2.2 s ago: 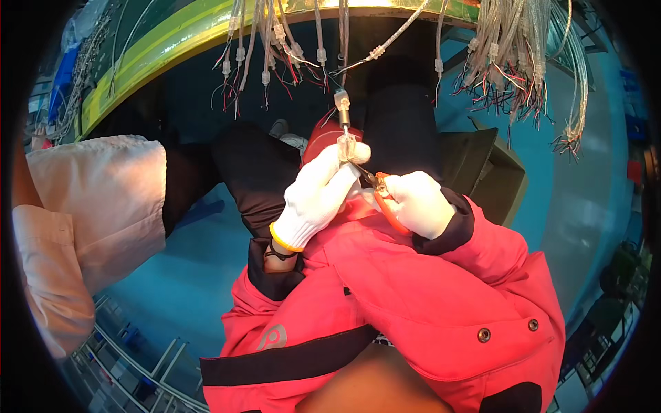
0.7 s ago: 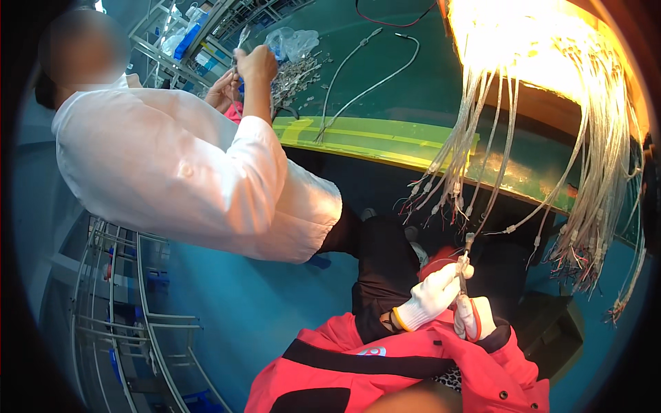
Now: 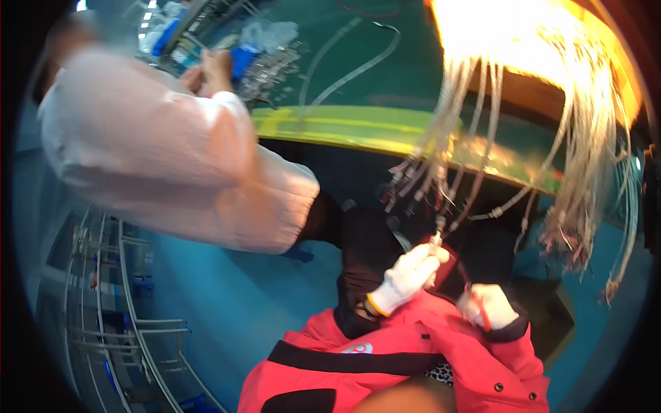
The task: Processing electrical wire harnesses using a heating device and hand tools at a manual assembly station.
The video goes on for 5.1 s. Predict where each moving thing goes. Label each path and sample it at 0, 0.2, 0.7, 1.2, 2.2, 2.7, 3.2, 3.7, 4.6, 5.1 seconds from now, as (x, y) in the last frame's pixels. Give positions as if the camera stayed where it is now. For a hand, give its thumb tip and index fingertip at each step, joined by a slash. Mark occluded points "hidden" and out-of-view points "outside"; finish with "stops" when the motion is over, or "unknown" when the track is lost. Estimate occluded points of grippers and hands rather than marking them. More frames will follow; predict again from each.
red-handled scissors: (473, 294) (465, 273) (463, 302) (470, 279) (486, 226) (452, 262) (446, 269) (425, 303) (430, 303) (431, 303)
clear USB cable with black ferrite bead: (436, 244) (454, 260) (445, 286) (404, 285) (399, 279) (398, 282) (407, 259) (379, 250) (411, 246) (420, 249)
left hand: (433, 260)/(443, 258) (441, 282)/(450, 278) (425, 302)/(430, 316) (399, 300)/(414, 298) (389, 297)/(407, 277) (369, 296)/(390, 289) (381, 283)/(400, 276) (368, 236)/(393, 255) (399, 249)/(424, 259) (403, 251)/(425, 262)
right hand: (464, 304)/(469, 311) (444, 274)/(443, 268) (438, 301)/(440, 296) (458, 281)/(459, 284) (491, 216)/(481, 215) (436, 279)/(419, 280) (421, 280)/(420, 263) (438, 300)/(443, 340) (433, 303)/(426, 333) (435, 299)/(432, 332)

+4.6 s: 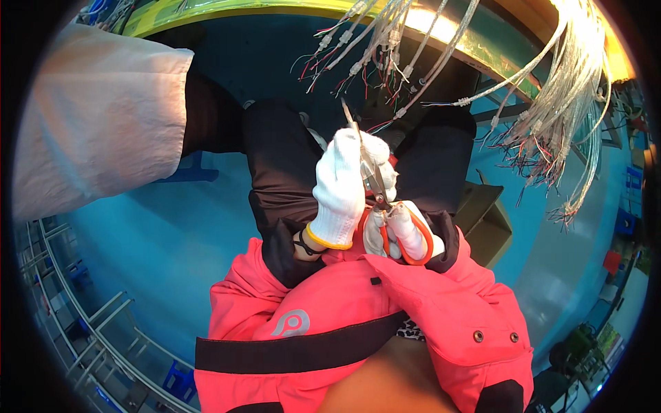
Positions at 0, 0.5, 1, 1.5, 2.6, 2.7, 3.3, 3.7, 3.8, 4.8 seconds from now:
clear USB cable with black ferrite bead: (355, 131) (367, 136) (363, 129) (374, 132) (380, 140) (379, 140) (379, 143) (382, 147) (382, 147) (390, 151)
left hand: (340, 135)/(373, 150) (344, 138)/(372, 155) (349, 130)/(378, 143) (359, 142)/(391, 147) (366, 172)/(389, 165) (366, 171)/(388, 164) (364, 173)/(382, 168) (369, 183)/(378, 178) (370, 184)/(378, 178) (385, 185)/(390, 165)
right hand: (391, 209)/(382, 248) (392, 203)/(388, 246) (380, 199)/(383, 238) (393, 200)/(389, 242) (387, 201)/(386, 244) (388, 201)/(387, 244) (393, 201)/(385, 245) stops

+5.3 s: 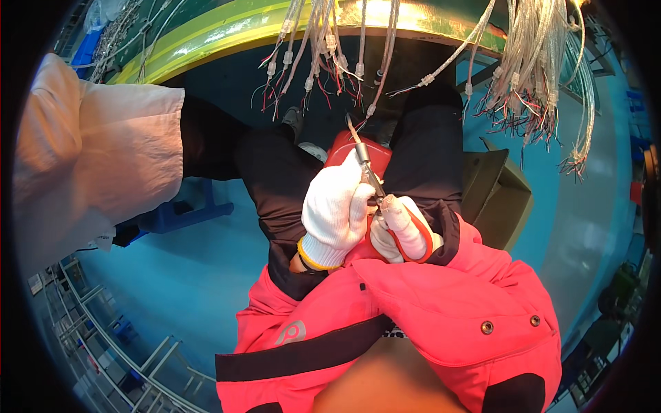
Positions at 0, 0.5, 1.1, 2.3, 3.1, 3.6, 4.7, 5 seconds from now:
red-handled scissors: (385, 204) (383, 202) (415, 173) (361, 160) (340, 185) (348, 197) (432, 156) (440, 90)
clear USB cable with black ferrite bead: (362, 152) (359, 145) (386, 164) hidden (303, 177) (310, 181) (334, 176) (331, 170)
left hand: (366, 186)/(369, 174) (345, 181)/(361, 150) (371, 186)/(388, 171) (350, 188)/(354, 158) (314, 184)/(324, 192) (336, 193)/(324, 179) (285, 158)/(307, 154) (271, 156)/(296, 153)
right hand: (386, 196)/(397, 243) (383, 208)/(389, 235) (380, 185)/(374, 175) (347, 186)/(344, 185) (342, 190)/(345, 174) (351, 210)/(353, 202) (414, 145)/(411, 149) (423, 80)/(422, 86)

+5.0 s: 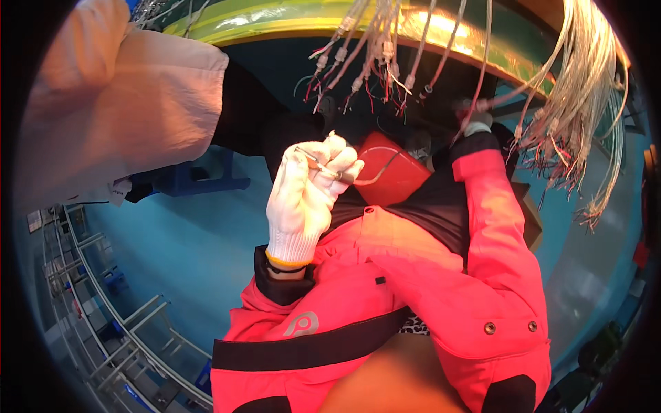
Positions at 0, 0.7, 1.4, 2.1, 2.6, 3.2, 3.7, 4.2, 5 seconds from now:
red-handled scissors: (470, 114) (461, 147) (444, 198) hidden outside outside outside outside outside
clear USB cable with black ferrite bead: (349, 179) outside outside outside stops
small bunch of clear cables: (374, 36) (374, 36) (374, 36) (374, 36) (374, 36) outside outside outside outside
right hand: (455, 101)/(453, 106) (431, 42)/(422, 45) (434, 185)/(429, 192) unknown

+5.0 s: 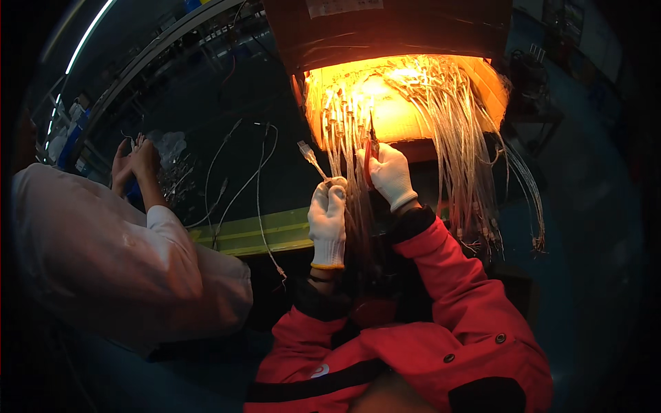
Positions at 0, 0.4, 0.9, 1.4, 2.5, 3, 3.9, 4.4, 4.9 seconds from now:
red-handled scissors: (372, 150) (391, 158) (419, 221) (396, 300) (390, 321) (390, 328) (384, 332) (382, 336) (384, 339)
clear USB cable: (336, 191) (318, 225) (332, 317) (376, 317) (352, 302) (346, 304) stops
small bunch of clear cables: (352, 170) (358, 260) stops
left hand: (337, 188)/(340, 179) (320, 220)/(318, 210) (336, 330)/(333, 315) (363, 311)/(359, 298) (352, 291)/(357, 303) (352, 296)/(355, 308) (349, 298)/(357, 302) (342, 300)/(353, 302) (342, 305)/(357, 304)
right hand: (361, 152)/(369, 157) (377, 162)/(378, 166) (403, 221)/(398, 221) (391, 317)/(383, 320) (400, 305)/(409, 340) (394, 315)/(405, 347) (382, 331)/(393, 351) (377, 343)/(394, 353) (377, 347)/(387, 353)

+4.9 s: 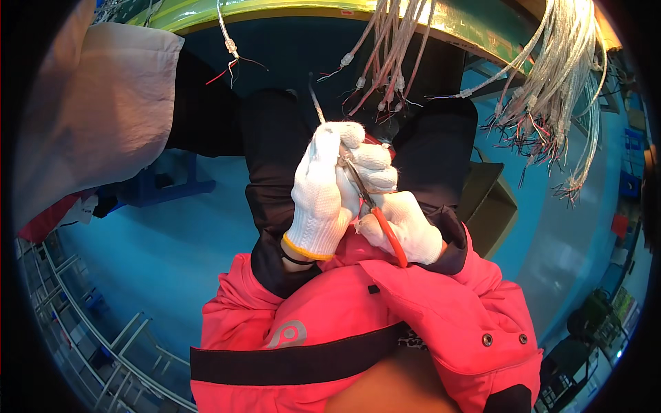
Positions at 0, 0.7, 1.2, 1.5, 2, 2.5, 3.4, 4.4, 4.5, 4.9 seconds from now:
red-handled scissors: (373, 209) (378, 213) (376, 215) (376, 215) (379, 212) (379, 213) (377, 205) (385, 200) stops
clear USB cable: (326, 128) (326, 126) (327, 133) (328, 133) (332, 134) (336, 129) (358, 128) (369, 139) (367, 141) (325, 157)
left hand: (323, 131)/(350, 135) (332, 141)/(356, 145) (321, 141)/(351, 147) (321, 142)/(351, 147) (317, 140)/(347, 138) (326, 138)/(359, 141) (347, 138)/(375, 132) (376, 179)/(378, 144) (374, 182)/(381, 151) (314, 120)/(345, 118)
right hand: (359, 219)/(372, 233) (364, 211)/(381, 242) (353, 220)/(365, 236) (359, 215)/(374, 244) (376, 203)/(386, 252) (381, 198)/(389, 249) (382, 190)/(383, 246) (382, 193)/(390, 243) (382, 192)/(390, 241) (355, 215)/(384, 207)

